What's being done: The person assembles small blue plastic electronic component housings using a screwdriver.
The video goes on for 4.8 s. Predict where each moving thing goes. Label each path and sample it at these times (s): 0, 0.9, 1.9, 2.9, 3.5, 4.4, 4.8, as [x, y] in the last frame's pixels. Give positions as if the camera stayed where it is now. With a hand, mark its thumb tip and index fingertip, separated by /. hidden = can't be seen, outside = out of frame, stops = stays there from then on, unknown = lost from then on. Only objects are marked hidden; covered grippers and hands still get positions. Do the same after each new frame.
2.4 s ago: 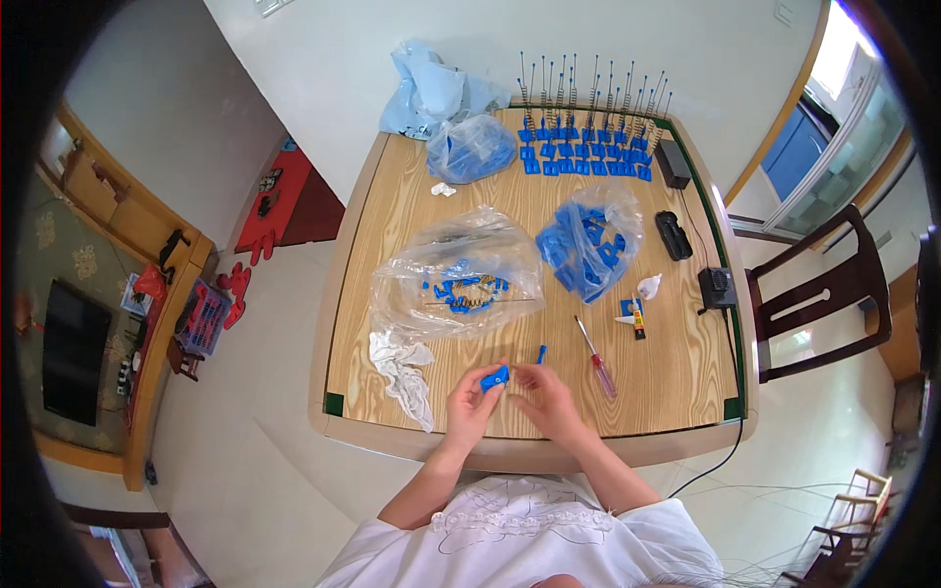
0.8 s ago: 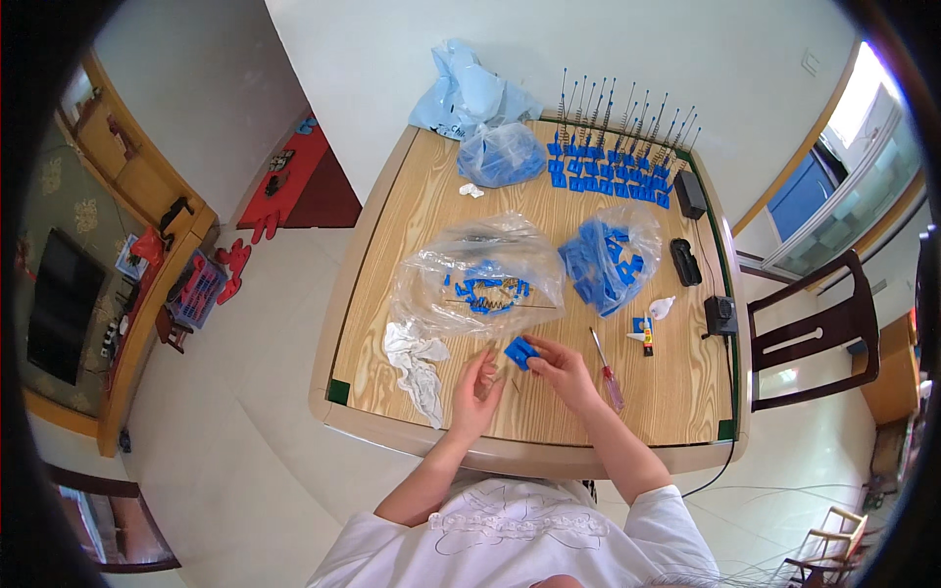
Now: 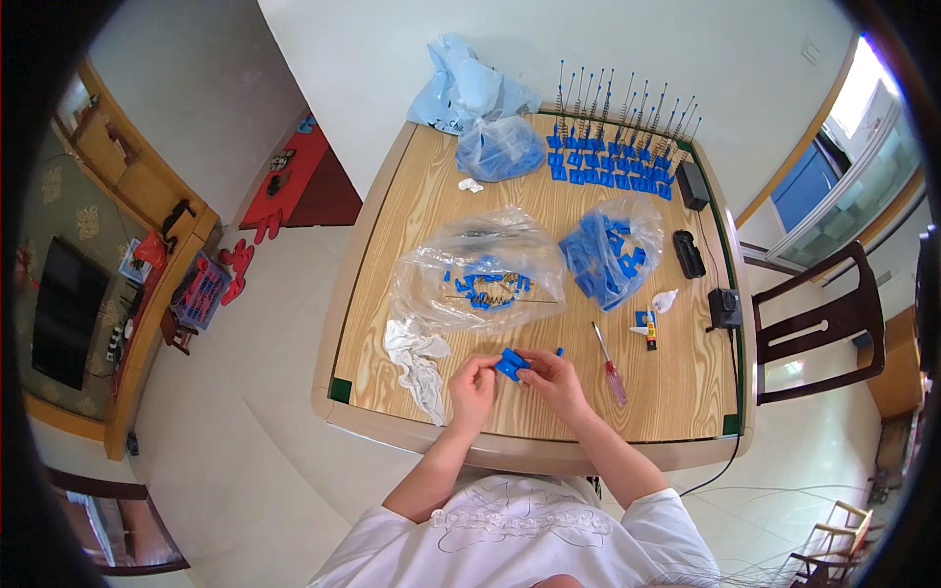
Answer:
blue plastic housing: [512, 365] [492, 361] [482, 354] [497, 364] [483, 381] stops
red-handled screwdriver: [610, 369] [610, 369] [568, 383] [568, 394] stops
left hand: [491, 366]/[495, 354] [490, 371]/[482, 342] [475, 359]/[478, 341] [488, 373]/[482, 364] [486, 390]/[482, 374] [477, 389]/[477, 373] [480, 390]/[474, 366]
right hand: [520, 372]/[516, 352] [535, 391]/[535, 377] [570, 398]/[572, 382] [523, 383]/[529, 361] [500, 388]/[502, 372] [492, 387]/[489, 380] [482, 399]/[489, 364]

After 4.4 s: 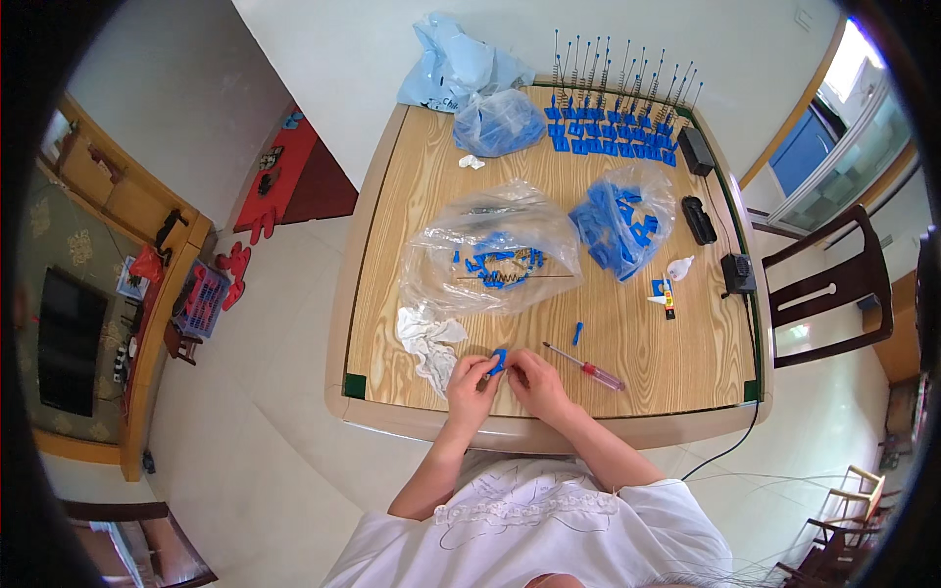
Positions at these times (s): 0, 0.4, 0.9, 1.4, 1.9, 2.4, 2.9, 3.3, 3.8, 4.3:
blue plastic housing: [497, 362] [503, 361] [505, 363] [504, 363] [499, 373] [504, 365] [503, 366] [501, 361] [488, 356] [484, 347]
left hand: [497, 372]/[495, 355] [500, 373]/[491, 349] [495, 371]/[492, 355] [496, 375]/[492, 350] [485, 367]/[487, 349] [498, 374]/[499, 358] [494, 373]/[494, 354] [502, 378]/[491, 346] [499, 367]/[485, 339] [479, 335]/[488, 328]
right hand: [512, 369]/[508, 362] [503, 382]/[507, 345] [503, 380]/[507, 347] [504, 382]/[506, 349] [500, 386]/[503, 353] [503, 381]/[507, 352] [501, 384]/[504, 354] [504, 381]/[502, 343] [542, 373]/[541, 350] [593, 371]/[599, 359]

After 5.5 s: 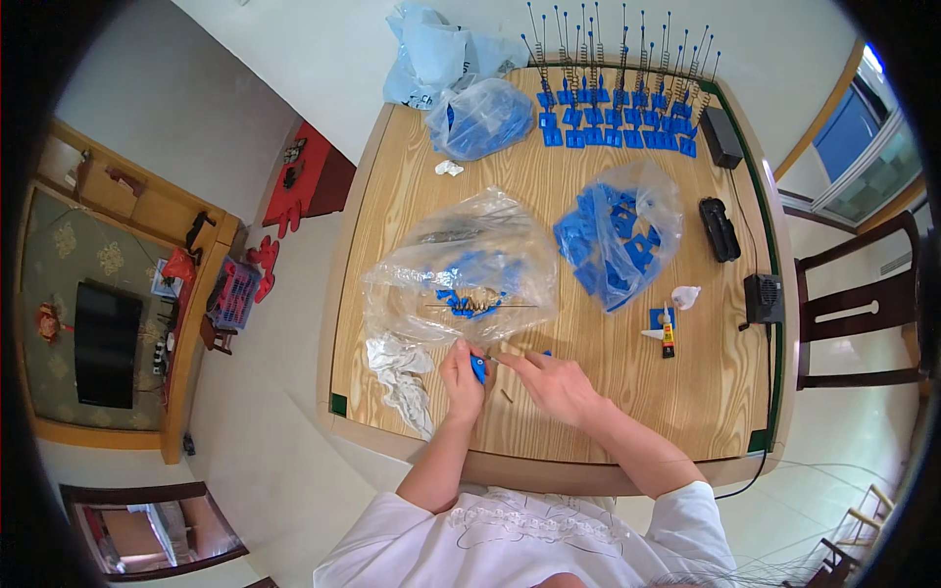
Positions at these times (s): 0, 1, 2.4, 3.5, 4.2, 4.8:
blue plastic housing: [478, 367] [486, 378] [497, 386] [507, 388] [502, 387] [509, 393]
red-handled screwdriver: [550, 376] [557, 386] [555, 404] [555, 395] [569, 395] [578, 385]
left hand: [458, 341]/[479, 359] [466, 348]/[487, 371] [484, 358]/[492, 372] [492, 361]/[494, 374] [491, 359]/[493, 373] [505, 364]/[500, 375]
right hand: [528, 380]/[505, 355] [517, 390]/[510, 372] [515, 393]/[507, 374] [519, 384]/[511, 367] [524, 390]/[526, 383] [530, 392]/[528, 384]

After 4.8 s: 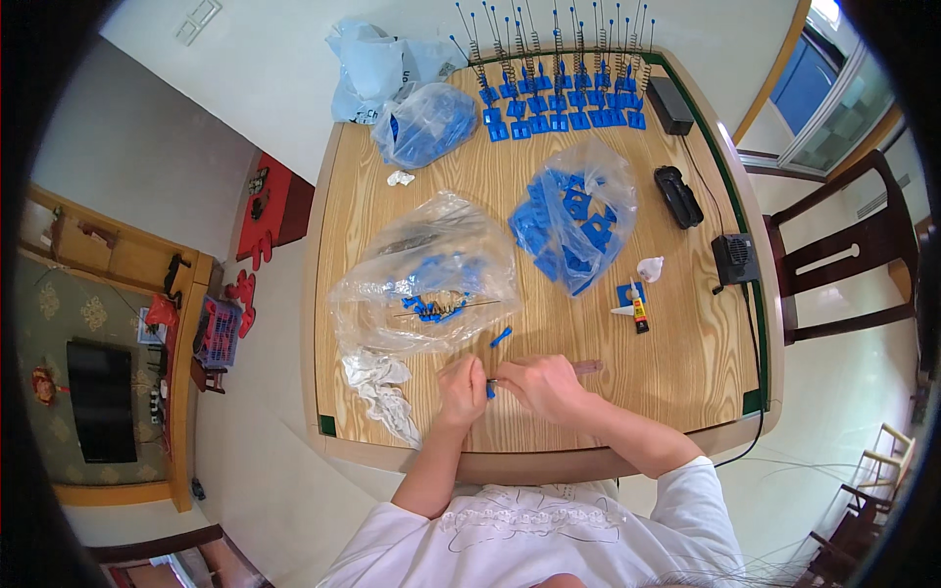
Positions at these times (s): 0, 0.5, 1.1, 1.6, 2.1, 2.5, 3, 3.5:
blue plastic housing: [490, 390] [473, 385] [449, 376] [443, 385] stops
red-handled screwdriver: [556, 372] [572, 358] [570, 328] stops
small brass pin: [486, 393] [486, 393] [486, 393] [486, 393] [450, 391] [439, 399] hidden hidden
left hand: [481, 362]/[478, 373] [453, 360]/[469, 373] [428, 353]/[447, 367] [411, 365]/[440, 376] [406, 366]/[439, 375] [405, 366]/[437, 374] [410, 367]/[440, 378] [416, 366]/[440, 374]
right hand: [509, 385]/[506, 378] [527, 361]/[525, 352] [512, 359]/[515, 353] [464, 317]/[469, 312] [463, 392]/[470, 383] [451, 397]/[448, 392] [449, 400]/[450, 394] [453, 392]/[453, 390]

